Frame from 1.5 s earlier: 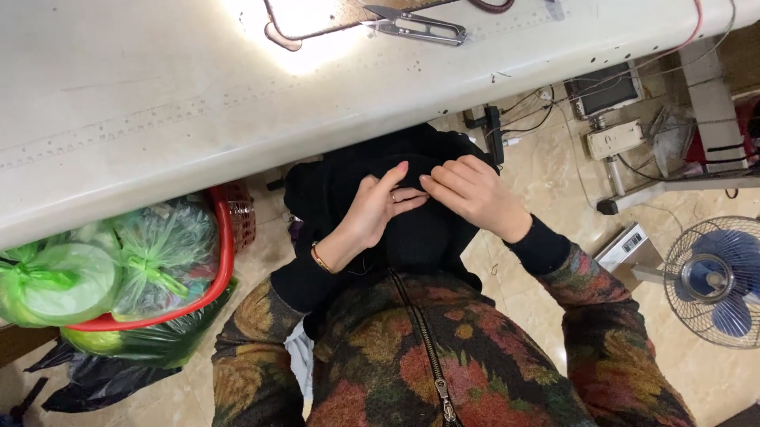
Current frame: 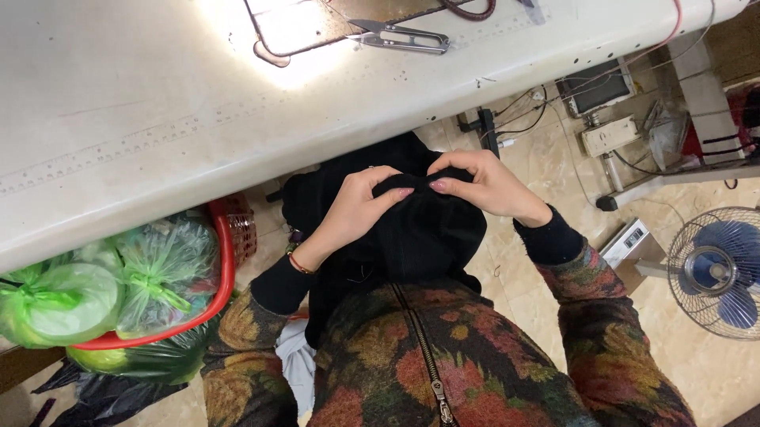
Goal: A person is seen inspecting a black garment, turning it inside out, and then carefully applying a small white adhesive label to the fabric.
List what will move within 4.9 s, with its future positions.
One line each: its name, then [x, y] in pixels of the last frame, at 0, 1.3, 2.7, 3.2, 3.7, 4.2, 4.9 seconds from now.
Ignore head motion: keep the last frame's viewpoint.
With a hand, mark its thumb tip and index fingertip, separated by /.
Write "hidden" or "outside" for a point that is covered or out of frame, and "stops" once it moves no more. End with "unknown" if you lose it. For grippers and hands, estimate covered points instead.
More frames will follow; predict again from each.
right hand: [432, 185]/[425, 178] [427, 186]/[413, 183] [427, 179]/[422, 168] [428, 177]/[424, 174] [422, 162]/[438, 140] [418, 184]/[419, 184] [426, 191]/[430, 189]

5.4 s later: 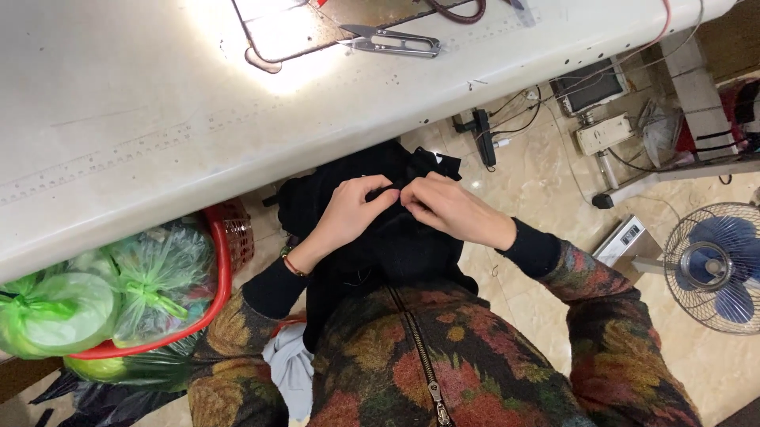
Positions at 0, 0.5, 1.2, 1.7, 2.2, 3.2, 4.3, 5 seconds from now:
left hand: [394, 193]/[397, 200] [390, 177]/[393, 189] [378, 178]/[392, 189] [382, 180]/[391, 192] [382, 178]/[389, 189] [408, 211]/[410, 204] [388, 166]/[401, 174] [401, 178]/[408, 173]
right hand: [406, 207]/[404, 205] [408, 204]/[410, 179] [410, 200]/[409, 181] [405, 206]/[406, 188] [411, 206]/[410, 187] [416, 222]/[413, 209] [412, 196]/[418, 173] [433, 182]/[427, 177]

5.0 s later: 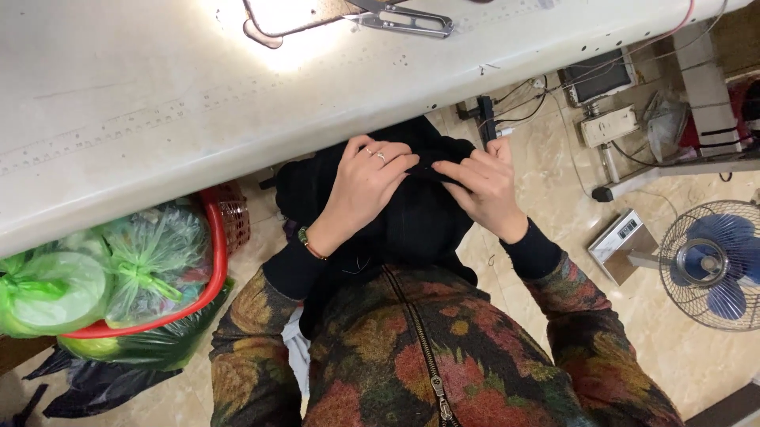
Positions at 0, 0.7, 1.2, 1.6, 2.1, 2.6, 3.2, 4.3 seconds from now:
left hand: [408, 166]/[415, 161] [418, 181]/[420, 171] [415, 173]/[417, 175] [428, 189]/[424, 163] [408, 154]/[410, 151] [403, 156]/[409, 165] [411, 166]/[416, 166] [411, 168]/[415, 173]
right hand: [441, 171]/[435, 165] [444, 165]/[435, 168] [441, 173]/[433, 172] [437, 167]/[432, 163] [422, 164]/[436, 150] [413, 173]/[421, 160] [425, 168]/[422, 166] [427, 176]/[433, 180]

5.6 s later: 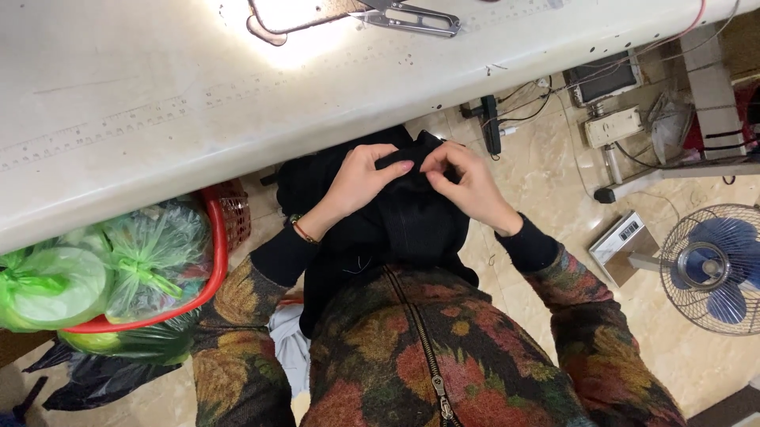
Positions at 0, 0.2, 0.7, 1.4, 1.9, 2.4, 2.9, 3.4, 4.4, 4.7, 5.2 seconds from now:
black garment: [382, 209] [381, 209] [377, 210] [378, 215] [377, 211] [377, 207] [377, 207] [379, 207] [363, 209] stops
white elastic band: hidden hidden hidden [440, 147] [453, 192] [550, 129] [440, 154] [458, 168] [451, 169] [450, 176] [440, 202]
left hand: [411, 162]/[410, 168] [409, 159]/[410, 166] [407, 158]/[404, 168] [404, 199]/[416, 206] [331, 197]/[338, 187] [314, 212]/[319, 195] [324, 199]/[328, 189] [378, 187]/[371, 171] [424, 160]/[431, 160] [417, 157]/[418, 162] [431, 179]/[430, 182]
right hand: [425, 171]/[423, 161] [429, 159]/[432, 137] [409, 175]/[415, 154] [469, 142]/[426, 133] [439, 157]/[441, 155] [622, 75]/[616, 106] [433, 159]/[436, 127] [440, 166]/[459, 152] [460, 161]/[451, 153] [444, 181]/[442, 160] [439, 199]/[416, 185]

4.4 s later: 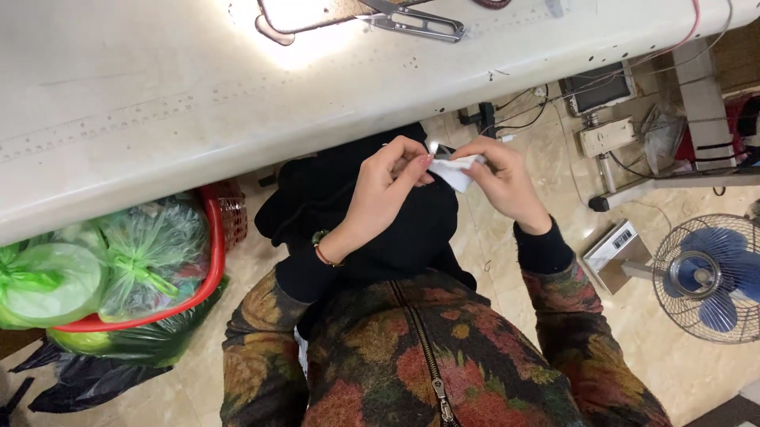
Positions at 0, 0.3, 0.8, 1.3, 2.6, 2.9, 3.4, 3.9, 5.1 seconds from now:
white elastic band: [452, 170] [451, 176] [441, 200] [427, 174] [442, 169] [440, 167] [434, 163] [432, 161] [439, 173]
left hand: [426, 160]/[433, 160] [419, 157]/[420, 161] [434, 177]/[432, 180] [415, 156]/[424, 174] [414, 154]/[418, 178] [415, 154]/[420, 179] [418, 153]/[422, 175] [417, 151]/[424, 171] [414, 151]/[413, 170]
right hand: [460, 162]/[452, 154] [445, 181]/[444, 160] [440, 198]/[417, 185] [424, 173]/[423, 170] [427, 167]/[430, 169] [431, 167]/[434, 171] [428, 169]/[429, 173] [424, 167]/[425, 165] [433, 178]/[429, 163]

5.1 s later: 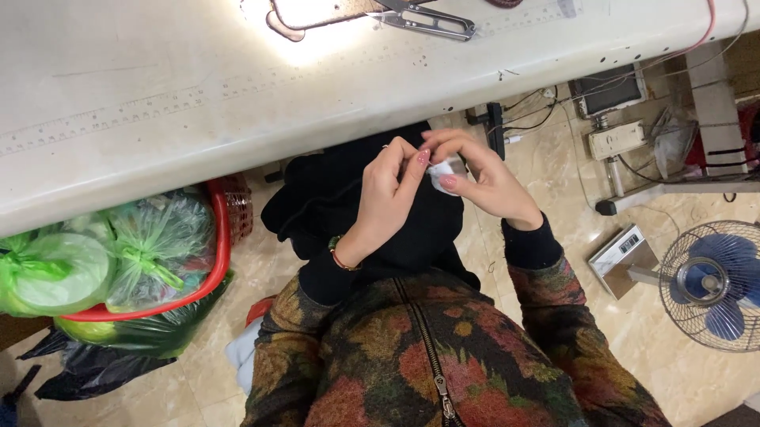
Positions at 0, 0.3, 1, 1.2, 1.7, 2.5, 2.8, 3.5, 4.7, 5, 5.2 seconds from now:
white elastic band: [445, 173] [453, 167] [448, 179] [446, 176] [451, 177] [439, 174] [437, 175] [430, 171] [440, 168] [443, 169] [464, 165]
left hand: [421, 150]/[419, 170] [415, 147]/[416, 168] [429, 157]/[422, 171] [419, 151]/[417, 179] [413, 162]/[425, 160] [410, 164]/[414, 167] [417, 154]/[415, 174] [407, 152]/[417, 180] [403, 148]/[416, 176] [407, 153]/[425, 169] [408, 155]/[420, 164]
right hand: [439, 178]/[435, 162] [457, 158]/[464, 145] [423, 172]/[423, 163] [424, 172]/[424, 155] [431, 168]/[435, 158] [429, 166]/[430, 156] [423, 167]/[422, 153] [419, 165]/[421, 158] [426, 167]/[435, 148] [430, 169]/[438, 151] [450, 159]/[453, 156]

